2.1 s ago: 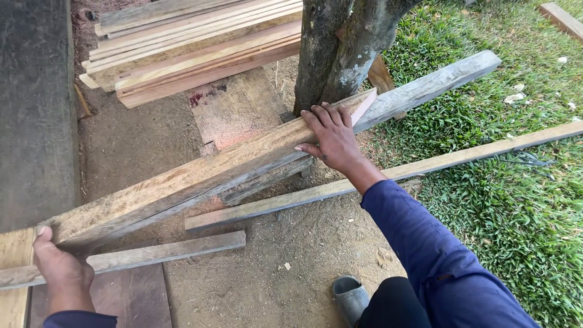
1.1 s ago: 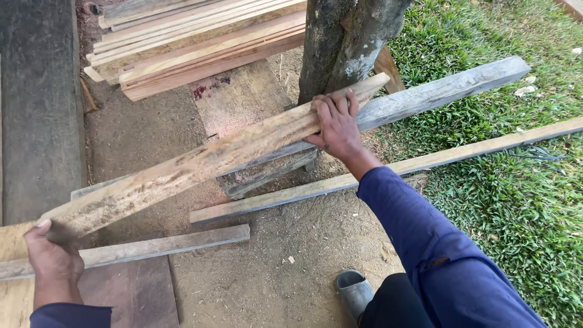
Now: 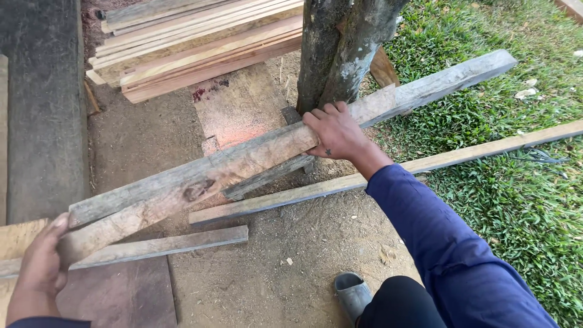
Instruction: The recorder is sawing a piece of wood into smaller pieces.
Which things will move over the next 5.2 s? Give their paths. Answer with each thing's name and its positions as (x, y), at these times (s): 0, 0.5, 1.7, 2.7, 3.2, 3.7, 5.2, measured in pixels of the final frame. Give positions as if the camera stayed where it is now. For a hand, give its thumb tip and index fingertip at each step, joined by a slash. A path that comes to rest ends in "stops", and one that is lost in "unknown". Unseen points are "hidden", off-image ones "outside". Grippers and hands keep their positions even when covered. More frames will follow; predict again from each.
shorter wooden beam with angled cut end: (228, 170) (230, 166) (236, 166) (277, 125) (273, 120) (265, 132) (239, 163)
long grey weathered wooden beam: (287, 135) (287, 135) (297, 149) (296, 134) (290, 129) (293, 133) (288, 146)
left hand: (60, 225)/(68, 213) (62, 224)/(68, 213) (61, 229)/(57, 221) (62, 217)/(85, 208) (53, 217)/(77, 206) (52, 220)/(74, 212) (62, 227)/(73, 220)
right hand: (307, 155)/(310, 122) (305, 149)/(304, 113) (380, 97)/(382, 104) unknown

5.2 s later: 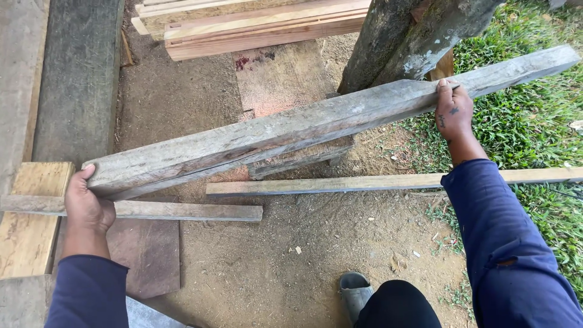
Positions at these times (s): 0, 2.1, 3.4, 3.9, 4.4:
shorter wooden beam with angled cut end: (269, 133) (289, 157) (315, 170) stops
long grey weathered wooden beam: (332, 133) (382, 205) (422, 219) stops
left hand: (89, 167)/(99, 161) outside outside outside outside
right hand: (444, 80)/(442, 85) (465, 245)/(480, 217) unknown

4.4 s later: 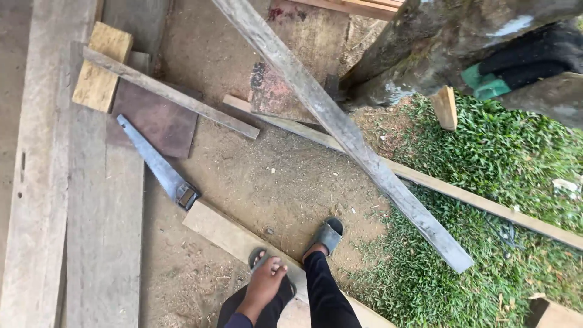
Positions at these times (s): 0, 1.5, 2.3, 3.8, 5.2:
shorter wooden beam with angled cut end: (282, 62) outside (252, 18) (249, 35) (275, 70)
long grey weathered wooden beam: (335, 129) (282, 29) (291, 40) (302, 68) (341, 121)
yellow pencil: hidden (347, 129) (354, 128) (399, 136) (385, 138)
left hand: (286, 267)/(280, 260) outside outside (170, 8)/(180, 24) (193, 7)/outside
right hand: (516, 301)/(519, 284) (331, 139)/(352, 131) (337, 142)/(359, 128) (376, 149)/(402, 148) (368, 151)/(390, 143)

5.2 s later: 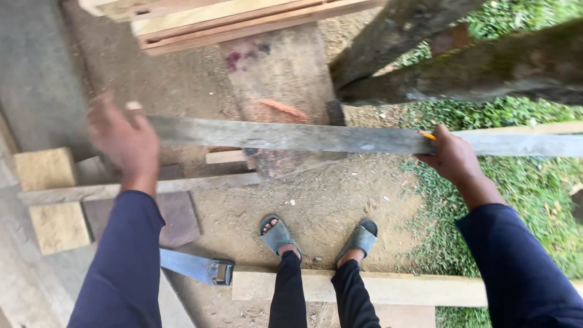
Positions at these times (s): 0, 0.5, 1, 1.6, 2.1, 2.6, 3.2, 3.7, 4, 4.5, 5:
shorter wooden beam with angled cut end: (287, 137) (243, 124) (218, 143) (190, 156) (193, 154) (189, 154) (191, 154) stops
long grey weathered wooden beam: (378, 146) (310, 134) (289, 150) (272, 160) (276, 159) (270, 160) stops
yellow pencil: (428, 137) (453, 133) (429, 139) (395, 164) (394, 168) (421, 157) (406, 144) (376, 149) (378, 149) (392, 156) (433, 155)
left hand: (141, 112)/(120, 101) (318, 107)/(293, 128) (283, 121)/(268, 142) (263, 131)/(247, 150) (263, 129)/(246, 149) (253, 128)/(248, 141) stops
right hand: (416, 158)/(437, 140) (440, 162)/(457, 120) (429, 157)/(442, 139) (380, 166)/(393, 159) (382, 164)/(396, 162) (414, 166)/(416, 170) (410, 143)/(405, 139) (372, 151)/(365, 146) (373, 153)/(364, 145) (387, 160)/(379, 152) (433, 161)/(423, 154)

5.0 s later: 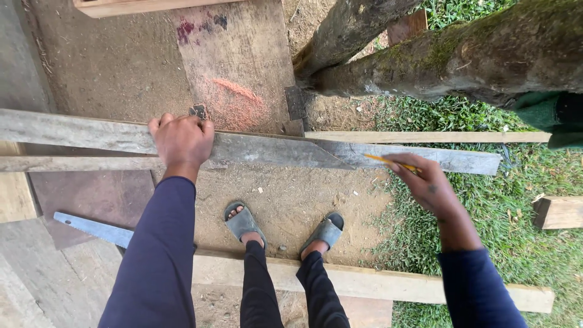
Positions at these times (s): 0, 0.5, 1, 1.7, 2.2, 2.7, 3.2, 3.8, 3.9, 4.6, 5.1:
long grey weathered wooden beam: (228, 156) (228, 153) (227, 154) (226, 154) (227, 155) (227, 152) (226, 152) (226, 152) (227, 153) (227, 153) (228, 140)
yellow pencil: (392, 162) (322, 139) (323, 142) (402, 175) (319, 140) (325, 141) (332, 144) (322, 140) (322, 141) (355, 165) (433, 159)
right hand: (390, 168)/(382, 160) (321, 145)/(315, 137) (320, 148)/(313, 139) (397, 181)/(389, 172) (317, 144)/(311, 137) (321, 147)/(315, 138) (321, 150)/(314, 141) (319, 145)/(312, 139) (319, 144)/(311, 139) (347, 169)/(338, 160) (375, 179)/(385, 144)

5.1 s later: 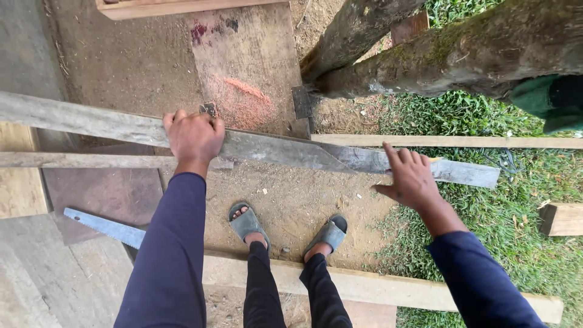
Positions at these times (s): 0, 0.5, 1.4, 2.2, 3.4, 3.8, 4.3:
shorter wooden beam with angled cut end: (148, 131) (142, 146) (144, 148) (142, 149) (150, 140) stops
long grey weathered wooden beam: (235, 139) (239, 139) (241, 137) (242, 134) (236, 152) stops
yellow pencil: (435, 160) (429, 163) (427, 170) (381, 161) (406, 156) (399, 151) (396, 152)
left hand: (217, 117)/(211, 134) (211, 138)/(207, 136) (211, 137)/(206, 131) (211, 137)/(206, 134) (217, 121)/(211, 135) stops
right hand: (377, 180)/(388, 146) (378, 177)/(386, 150) (382, 177)/(390, 150) (384, 153)/(378, 150) (357, 174)/(355, 138) (345, 166)/(350, 134) (345, 165)/(350, 134)

